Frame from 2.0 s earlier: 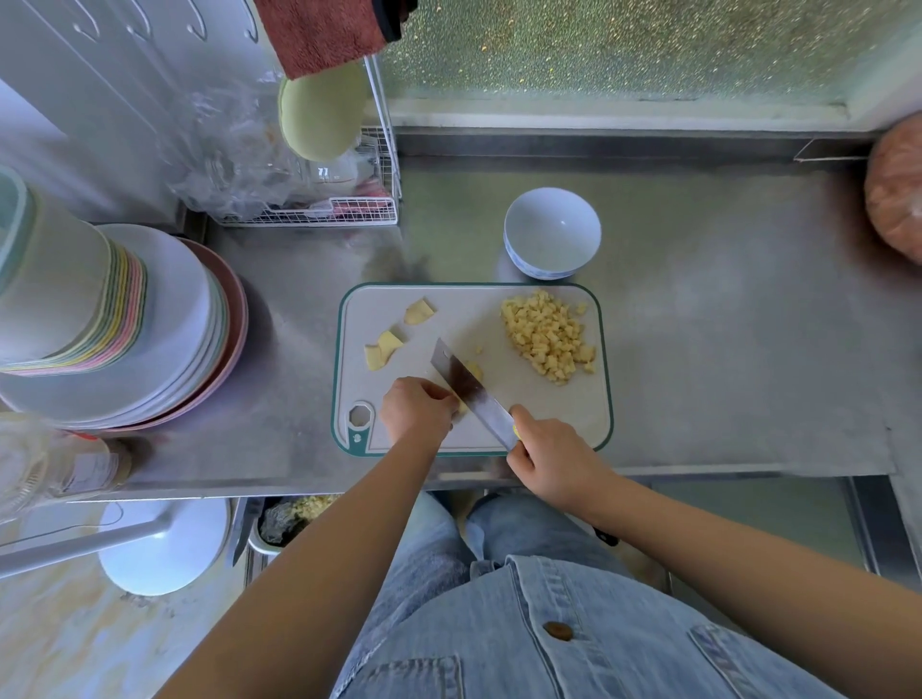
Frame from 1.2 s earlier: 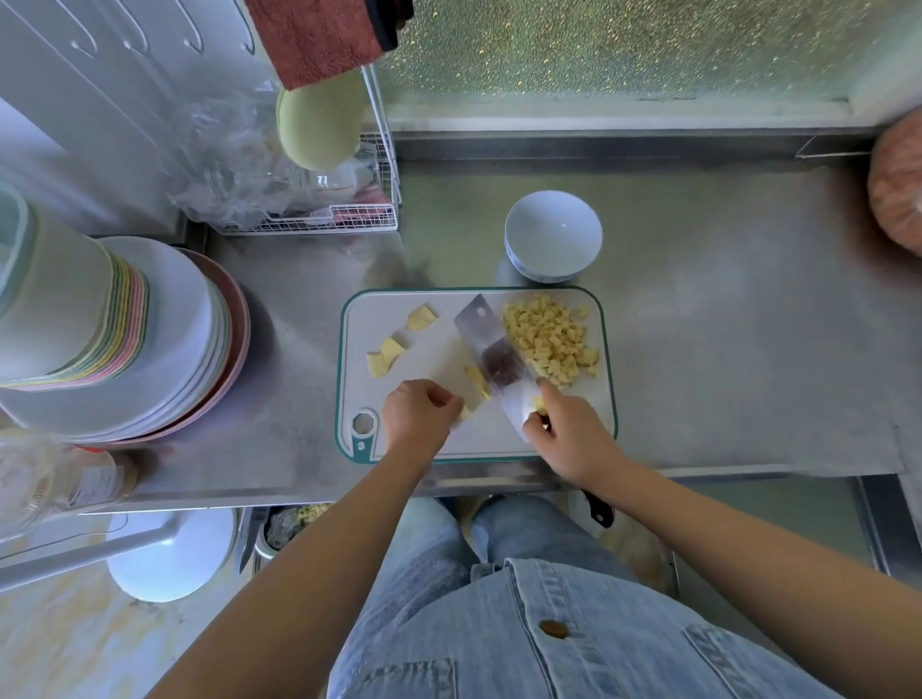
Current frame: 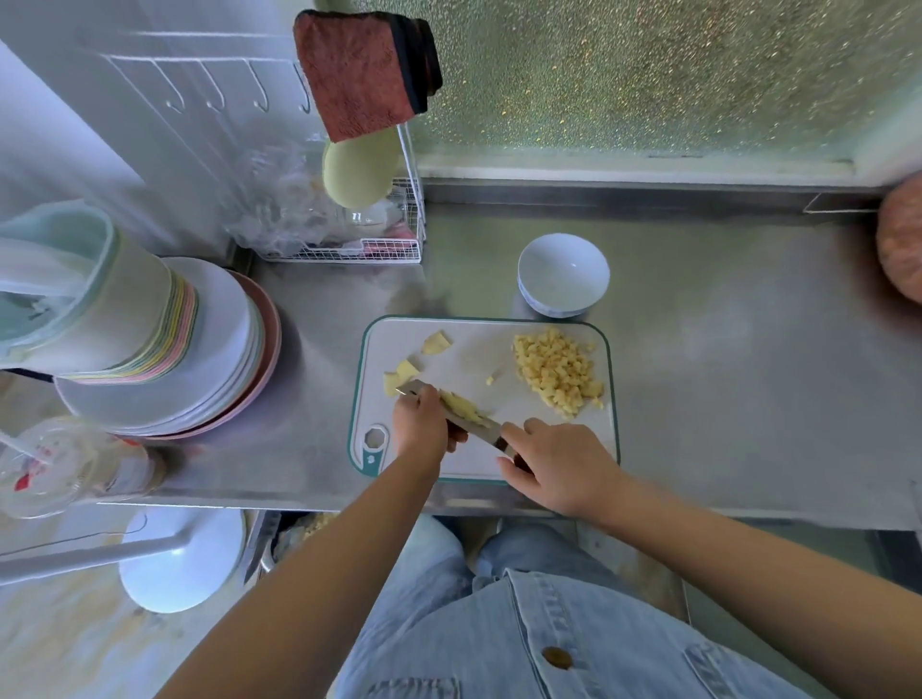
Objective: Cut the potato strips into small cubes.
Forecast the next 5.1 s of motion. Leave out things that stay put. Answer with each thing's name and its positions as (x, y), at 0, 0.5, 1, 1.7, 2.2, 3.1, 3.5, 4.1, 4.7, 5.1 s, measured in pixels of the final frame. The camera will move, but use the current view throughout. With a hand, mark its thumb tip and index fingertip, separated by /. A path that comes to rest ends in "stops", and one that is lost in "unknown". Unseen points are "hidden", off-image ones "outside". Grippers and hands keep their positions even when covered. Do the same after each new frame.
cleaver with black handle: (490, 434) (492, 464) (484, 458) (463, 448) (526, 376) (541, 400) (545, 403) (554, 400) (540, 410) (522, 423)
bunch of potato strips: (461, 408) (446, 420) (438, 416) (467, 412) (467, 412) (473, 420) (465, 404) (456, 396) (456, 429) (444, 408)
left hand: (422, 387)/(447, 408) (404, 408)/(427, 420) (398, 401)/(419, 417) (369, 398)/(392, 415) (465, 361)/(454, 354) (445, 449)/(453, 433) (456, 404)/(455, 399) (453, 390)/(446, 385) (447, 431)/(440, 419) (444, 403)/(430, 405)
right hand: (500, 457)/(511, 447) (445, 406)/(448, 407) (438, 404)/(441, 404) (470, 377)/(471, 379) (539, 390)/(529, 375) (555, 419)/(569, 423) (558, 424)/(573, 429) (568, 423)/(583, 430) (552, 432)/(569, 440) (537, 442)/(551, 451)

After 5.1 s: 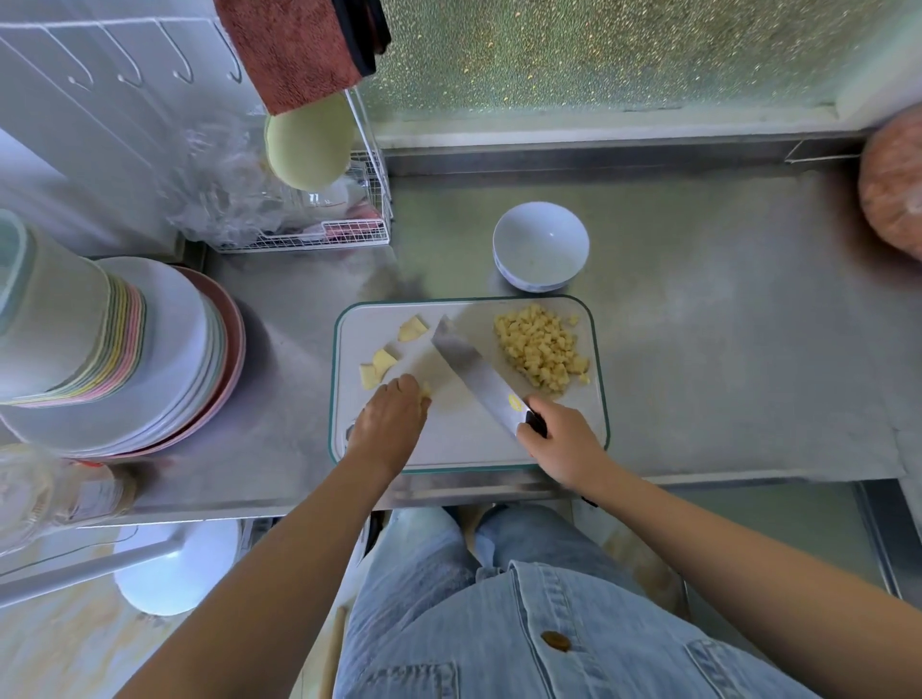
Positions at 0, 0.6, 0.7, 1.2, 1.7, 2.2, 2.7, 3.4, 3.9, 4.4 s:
cleaver with black handle: (509, 406) (539, 393) (535, 393) (526, 399) (533, 389) (525, 389) (513, 388) (504, 394) stops
bunch of potato strips: (426, 398) (469, 383) (467, 384) (466, 383) (464, 382) (466, 380) stops
left hand: (427, 392)/(412, 395) (474, 392)/(457, 356) (470, 400)/(452, 351) (450, 383)/(447, 364) (438, 397)/(431, 380) (463, 401)/(451, 364) (460, 394)/(462, 382) (460, 401)/(463, 387) (468, 417)/(451, 369) (466, 410)/(455, 378)
right hand: (525, 425)/(540, 433) (549, 411)/(569, 419) (547, 412)/(566, 421) (540, 419)/(555, 428) (542, 410)/(549, 420) (536, 410)/(545, 422) (523, 400)/(526, 402) (513, 405)/(519, 408) stops

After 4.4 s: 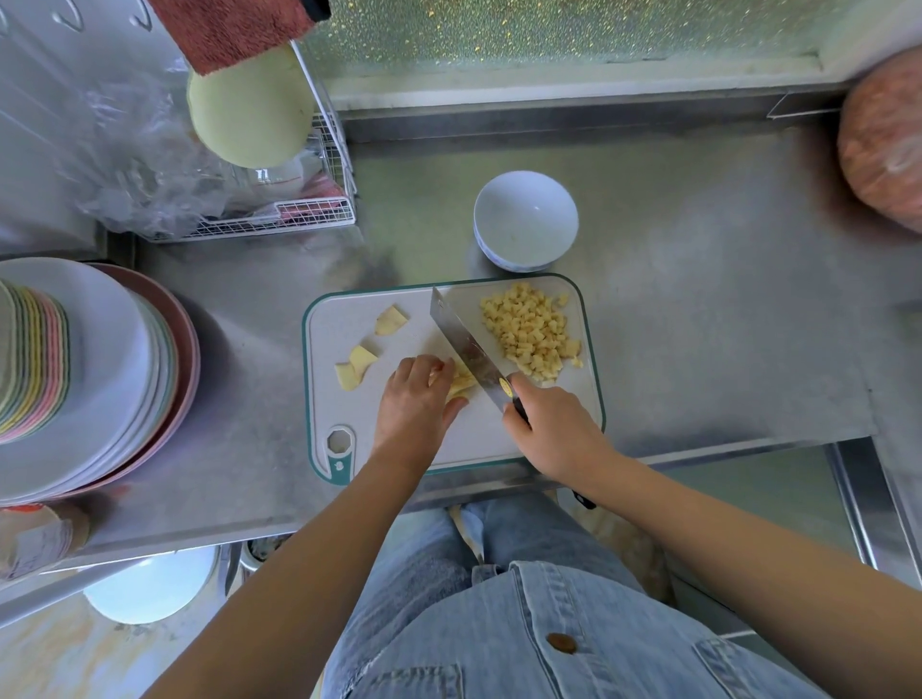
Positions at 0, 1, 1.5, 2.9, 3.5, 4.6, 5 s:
cleaver with black handle: (498, 391) (499, 393) (492, 399) (482, 398) (488, 396) (478, 398) (478, 403)
left hand: (455, 404)/(442, 372) (453, 382)/(443, 371) (451, 381)/(444, 372) (445, 397)/(439, 381) (442, 397)/(437, 386) (445, 403)/(442, 389) (441, 407)/(432, 395)
right hand: (511, 401)/(512, 399) (509, 404)/(510, 404) (499, 412)/(498, 396) (490, 410)/(491, 408) (495, 406)/(491, 389) (486, 408)/(486, 395) (486, 412)/(490, 414)

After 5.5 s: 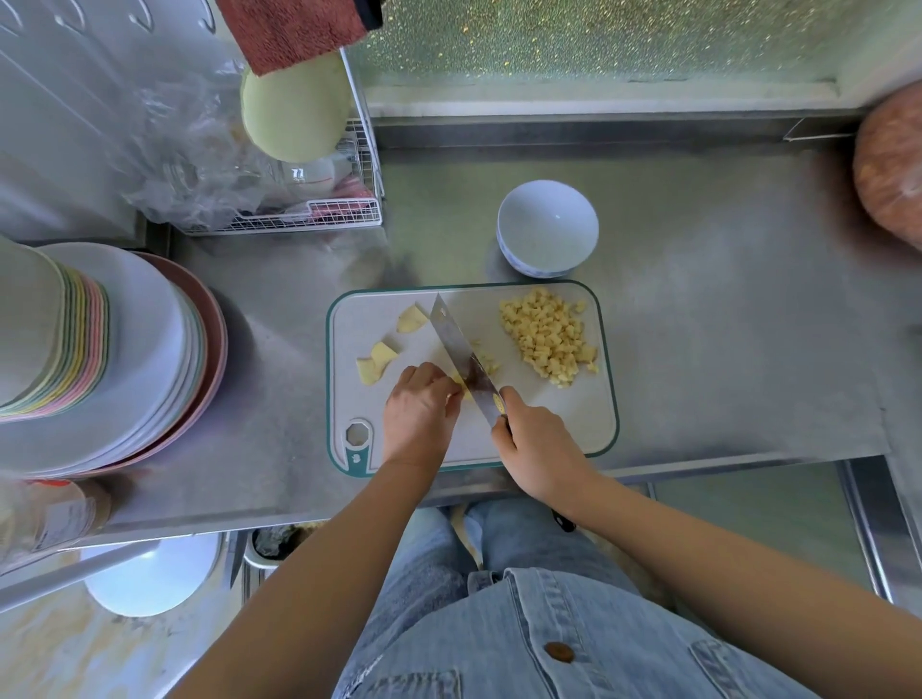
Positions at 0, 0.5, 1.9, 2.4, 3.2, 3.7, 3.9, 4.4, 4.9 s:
cleaver with black handle: (491, 404) (491, 401) (484, 409) (477, 413) (473, 417) (477, 426) (502, 427) (516, 410) (543, 393)
bunch of potato strips: (468, 378) (466, 380) (466, 379) (473, 374) (475, 372) (475, 374) (486, 369) hidden hidden
left hand: (452, 404)/(452, 402) (449, 406)/(452, 397) (439, 409)/(432, 397) (437, 404)/(435, 400) (430, 404)/(430, 402) (411, 405)/(409, 395) (407, 410)/(407, 393) (415, 411)/(410, 389) (419, 403)/(412, 393)
right hand: (498, 415)/(500, 407) (498, 410)/(500, 404) (492, 419)/(495, 418) (486, 424)/(485, 419) (481, 426)/(480, 421) (490, 437)/(492, 433) (516, 438)/(520, 440) (527, 418)/(533, 427) (550, 407)/(560, 417)

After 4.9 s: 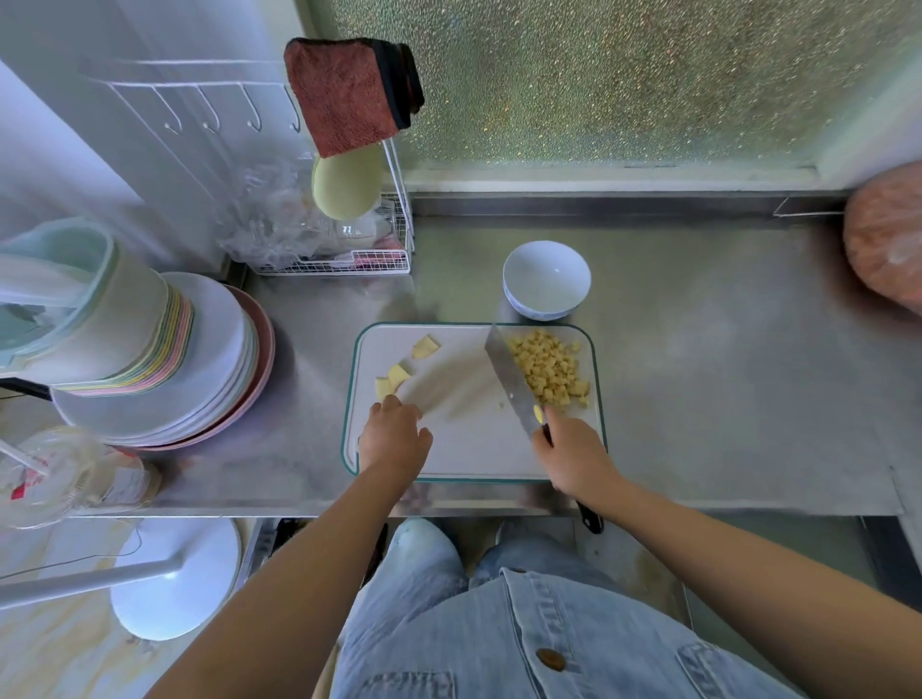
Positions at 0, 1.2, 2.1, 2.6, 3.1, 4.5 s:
cleaver with black handle: (530, 414) (497, 411) (491, 422) (485, 407) (486, 406) (515, 401)
left hand: (422, 417)/(419, 411) (456, 380)/(475, 390) (460, 385)/(469, 399) (441, 379)/(456, 386) (441, 378)/(456, 388) (408, 408)/(419, 406)
right hand: (536, 427)/(544, 436) (512, 353)/(501, 339) (501, 325)/(494, 314) (525, 352)/(519, 343) (514, 373)/(505, 356) (525, 413)/(533, 432)

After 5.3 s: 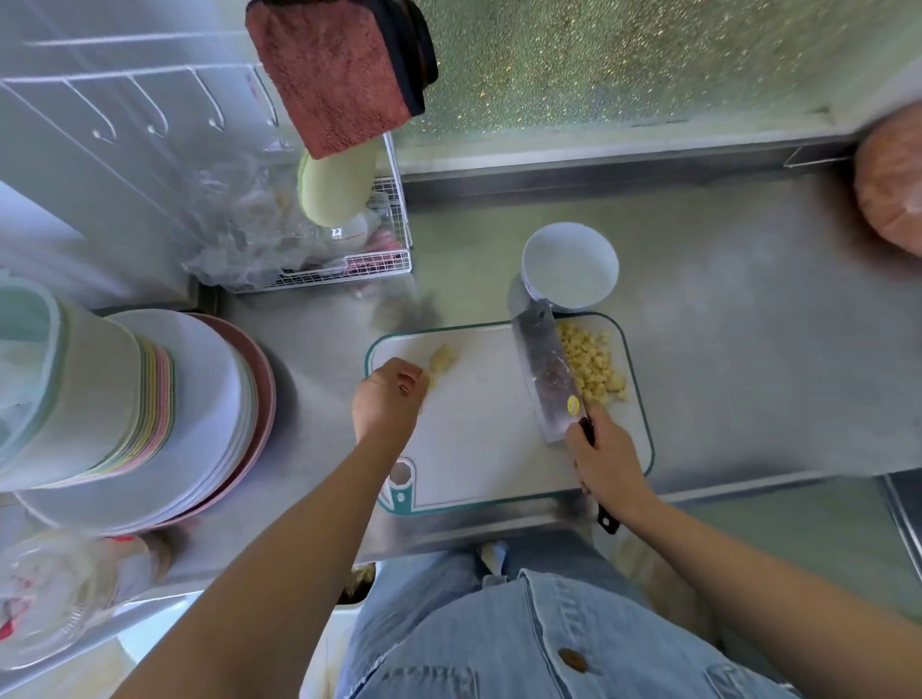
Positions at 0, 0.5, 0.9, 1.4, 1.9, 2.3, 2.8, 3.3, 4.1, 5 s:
cleaver with black handle: (563, 408) (544, 411) (547, 405) (544, 400) (532, 400) (536, 403) stops
squarish potato slice: (442, 359) (442, 359) (444, 357) (461, 378) (460, 376) (460, 376) (460, 376) (465, 380) (457, 409) (457, 409)
pale potato slice: hidden hidden hidden hidden (411, 408) (421, 401) (460, 415) stops
left hand: (420, 376)/(418, 376) (434, 388)/(430, 385) (447, 364)/(432, 345) (460, 387)/(461, 380) (414, 412)/(406, 394) (421, 403)/(414, 403) (450, 400)/(447, 396) (459, 369)/(454, 367) (441, 390)/(419, 380) (445, 382)/(432, 377)
right hand: (572, 422)/(582, 440) (558, 428)/(570, 442) (557, 419)/(570, 435) (559, 416)/(567, 429) (549, 416)/(557, 429) (552, 421)/(560, 431) (560, 427)/(568, 438) stops

